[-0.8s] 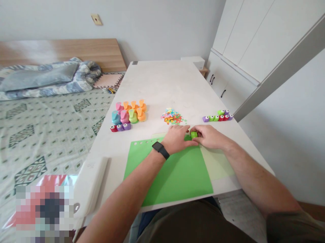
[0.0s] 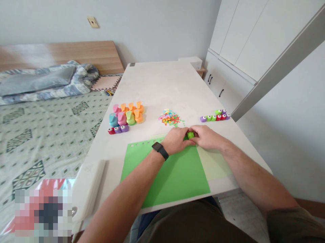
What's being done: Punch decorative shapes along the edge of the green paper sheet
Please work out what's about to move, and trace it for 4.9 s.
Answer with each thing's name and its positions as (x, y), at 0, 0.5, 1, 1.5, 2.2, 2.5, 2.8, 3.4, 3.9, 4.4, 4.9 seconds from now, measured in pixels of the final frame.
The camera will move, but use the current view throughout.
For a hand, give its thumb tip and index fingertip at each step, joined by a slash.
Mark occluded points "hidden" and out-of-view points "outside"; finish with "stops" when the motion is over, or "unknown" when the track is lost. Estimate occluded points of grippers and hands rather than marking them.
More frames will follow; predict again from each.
bright green paper sheet: (166, 169) (164, 169) (160, 172) (160, 174) (159, 174) (159, 174) (160, 173) (166, 175) (176, 170) (179, 173) (186, 184)
small green craft punch: (191, 135) (190, 134) (191, 125) (187, 125) (187, 126) (187, 129) (188, 127) (190, 125) (200, 113) (210, 106) (201, 113)
left hand: (196, 143)/(191, 135) (193, 143)/(188, 131) (182, 139)/(183, 134) (184, 141)/(185, 135) (181, 139)/(181, 140) (180, 138)/(180, 140) (179, 135)/(178, 138) (178, 130)/(176, 134) (168, 125)/(167, 130) (169, 129)/(167, 132) (178, 145)/(175, 141)
right hand: (191, 140)/(189, 137) (190, 138)/(187, 134) (190, 124)/(189, 125) (187, 121)/(186, 128) (188, 124)/(187, 126) (186, 132)/(186, 130) (187, 129)/(188, 127) (190, 124)/(190, 125) (199, 115)/(200, 111) (209, 108)/(211, 104) (199, 116)/(200, 111)

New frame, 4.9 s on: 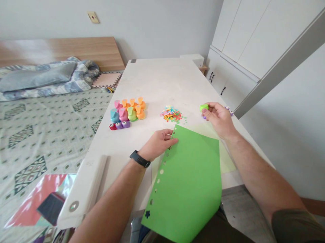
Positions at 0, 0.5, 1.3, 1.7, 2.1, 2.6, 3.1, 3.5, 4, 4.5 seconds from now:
bright green paper sheet: (189, 180) (190, 170) (196, 173) (195, 175) stops
small green craft punch: (204, 108) (200, 111) (188, 121) (186, 124) (185, 124) (185, 124) (184, 124) (182, 127) stops
left hand: (181, 141)/(177, 137) (179, 134)/(175, 134) (185, 139)/(184, 136) (180, 136)/(179, 142) (179, 135)/(175, 144) stops
right hand: (202, 111)/(203, 106) (199, 114)/(199, 110) (188, 125)/(185, 117) (186, 127)/(183, 121) (186, 128)/(182, 121) (186, 128)/(182, 121) (186, 128)/(182, 121) (183, 131)/(180, 123) (182, 132)/(179, 125) (182, 133)/(179, 127)

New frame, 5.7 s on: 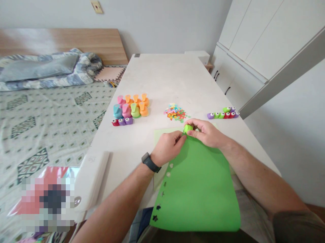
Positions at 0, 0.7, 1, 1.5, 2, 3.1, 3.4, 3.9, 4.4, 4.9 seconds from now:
bright green paper sheet: (200, 177) (198, 176) (198, 176) (198, 175) (197, 175) (196, 178) (196, 178) (192, 185) (191, 186) (190, 187)
small green craft punch: (188, 129) (187, 129) (186, 129) (187, 127) (190, 120) (186, 112) (171, 110) (137, 117) (134, 121) (134, 120)
left hand: (186, 137)/(180, 145) (193, 134)/(188, 131) (191, 134)/(187, 134) (188, 136)/(186, 131) (182, 134)/(183, 134) (181, 135)/(183, 136) (181, 136)/(183, 136) (177, 137)/(181, 135) unknown
right hand: (187, 133)/(184, 128) (190, 134)/(184, 130) (188, 134)/(183, 131) (186, 132)/(183, 126) (191, 121)/(189, 119) (185, 107)/(185, 112) (167, 112)/(167, 112) (136, 124)/(137, 120) (136, 122)/(136, 121) (136, 120)/(136, 119)

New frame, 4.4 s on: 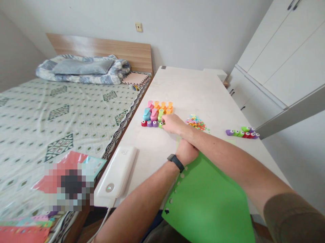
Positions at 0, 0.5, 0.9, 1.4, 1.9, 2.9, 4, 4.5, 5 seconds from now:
bright green paper sheet: (211, 197) (209, 198) (212, 192) (213, 190) (214, 189) stops
small green craft punch: (245, 129) (245, 129) (245, 129) (245, 129) (240, 120) (210, 136) (210, 137) stops
right hand: (163, 126)/(163, 124) (163, 124)/(162, 122) (185, 121)/(186, 117) (247, 128)/(248, 124) (241, 123)/(242, 121) (210, 142)/(208, 132) (210, 143)/(206, 134) (209, 143)/(205, 136) (210, 145)/(207, 138)

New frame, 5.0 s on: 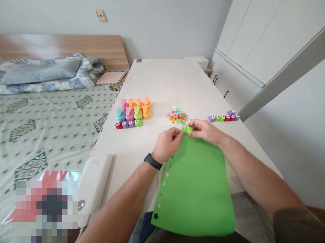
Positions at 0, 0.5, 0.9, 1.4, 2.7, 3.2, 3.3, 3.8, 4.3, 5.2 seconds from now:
left hand: (185, 134)/(184, 136) (185, 134)/(184, 137) (191, 137)/(186, 136) (184, 133)/(182, 135) (183, 133)/(183, 136) (188, 135)/(183, 134) (186, 136)/(183, 134) (180, 138)/(181, 135) stops

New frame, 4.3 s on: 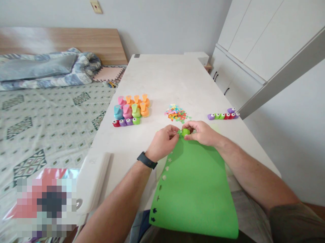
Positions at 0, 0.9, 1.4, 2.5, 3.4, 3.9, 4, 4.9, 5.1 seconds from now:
small green craft punch: (186, 133) (185, 132) (185, 132) (185, 132) (185, 132) (184, 133) (184, 133) (185, 129) (185, 126)
left hand: (179, 136)/(181, 134) (179, 135)/(180, 134) (179, 136)/(180, 134) (181, 136)/(178, 142) (189, 139)/(179, 139) (188, 139)/(179, 138) (188, 139)/(179, 138) (186, 137)/(180, 137) (182, 134)/(175, 139)
right hand: (184, 139)/(183, 133) (184, 139)/(182, 132) (184, 139)/(183, 133) (185, 139)/(183, 133) (185, 139)/(182, 132) (186, 139)/(182, 133) (186, 139)/(182, 134) (184, 135)/(182, 129) (184, 131)/(183, 125)

